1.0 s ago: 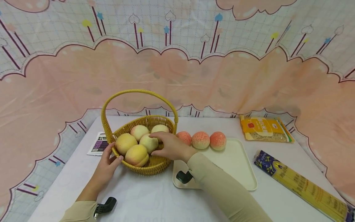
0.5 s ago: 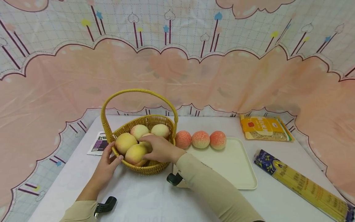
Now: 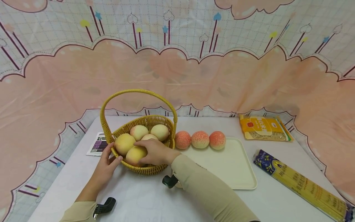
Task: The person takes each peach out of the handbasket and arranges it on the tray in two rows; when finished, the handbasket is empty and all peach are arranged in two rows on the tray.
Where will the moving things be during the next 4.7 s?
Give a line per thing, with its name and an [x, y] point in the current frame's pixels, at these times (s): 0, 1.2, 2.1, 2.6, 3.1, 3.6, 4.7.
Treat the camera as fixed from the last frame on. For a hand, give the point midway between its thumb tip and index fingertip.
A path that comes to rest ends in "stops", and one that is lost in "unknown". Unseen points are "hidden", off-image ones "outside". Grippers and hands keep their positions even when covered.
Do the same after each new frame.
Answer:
yellow peach with red blush: [136, 156] [138, 156] [149, 148] [156, 146] [171, 146] [197, 147] [224, 143]
right hand: [133, 152] [135, 154] [145, 145] [153, 144] [166, 144] [195, 147] [223, 142]

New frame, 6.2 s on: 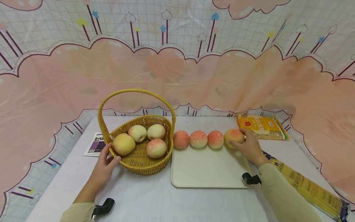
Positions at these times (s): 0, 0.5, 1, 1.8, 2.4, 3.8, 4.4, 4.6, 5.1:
right hand: [231, 134] [230, 138] [229, 139] [229, 138] [230, 133] [155, 146] [147, 145] stops

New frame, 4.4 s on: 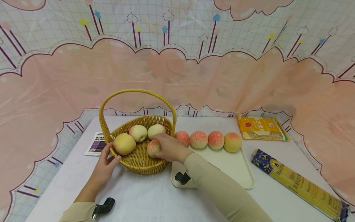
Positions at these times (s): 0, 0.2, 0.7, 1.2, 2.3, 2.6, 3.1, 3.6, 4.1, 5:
pale peach with red speckles: [156, 149] [156, 148] [156, 149] [154, 150] [159, 147] [166, 146] [179, 148] [184, 153] [183, 165] [181, 176]
right hand: [148, 145] [148, 145] [150, 146] [149, 147] [156, 145] [163, 145] [175, 147] [180, 152] [179, 163] [176, 174]

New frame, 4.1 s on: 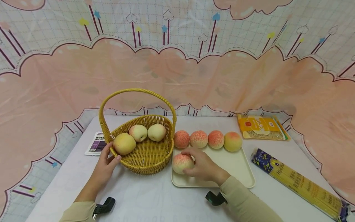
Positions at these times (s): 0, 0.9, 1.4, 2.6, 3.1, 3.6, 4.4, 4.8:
pale peach with red speckles: [183, 165] [181, 175] stops
right hand: [179, 162] [176, 174] [176, 173] [147, 134] [143, 129] [144, 132] [146, 134] [147, 134]

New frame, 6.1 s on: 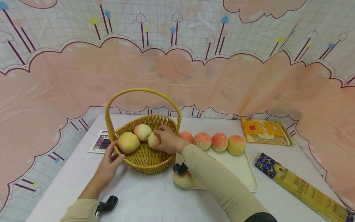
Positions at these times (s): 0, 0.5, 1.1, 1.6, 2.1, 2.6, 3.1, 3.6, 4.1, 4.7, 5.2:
pale peach with pink speckled side: [156, 140] [156, 144] [155, 145] [154, 143] [159, 143] [171, 143] [187, 145] [201, 151] [208, 163] [209, 174] [207, 177]
right hand: [151, 140] [147, 142] [148, 143] [150, 141] [153, 142] [165, 141] [182, 143] [196, 148] [204, 160] [205, 170] [203, 171]

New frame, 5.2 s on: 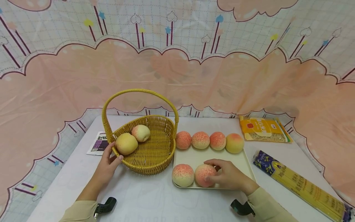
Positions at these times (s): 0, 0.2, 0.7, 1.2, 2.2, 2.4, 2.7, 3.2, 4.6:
right hand: [201, 170] [201, 170] [202, 171] [202, 172] [204, 157] [199, 151] [189, 145] [165, 139] [134, 135]

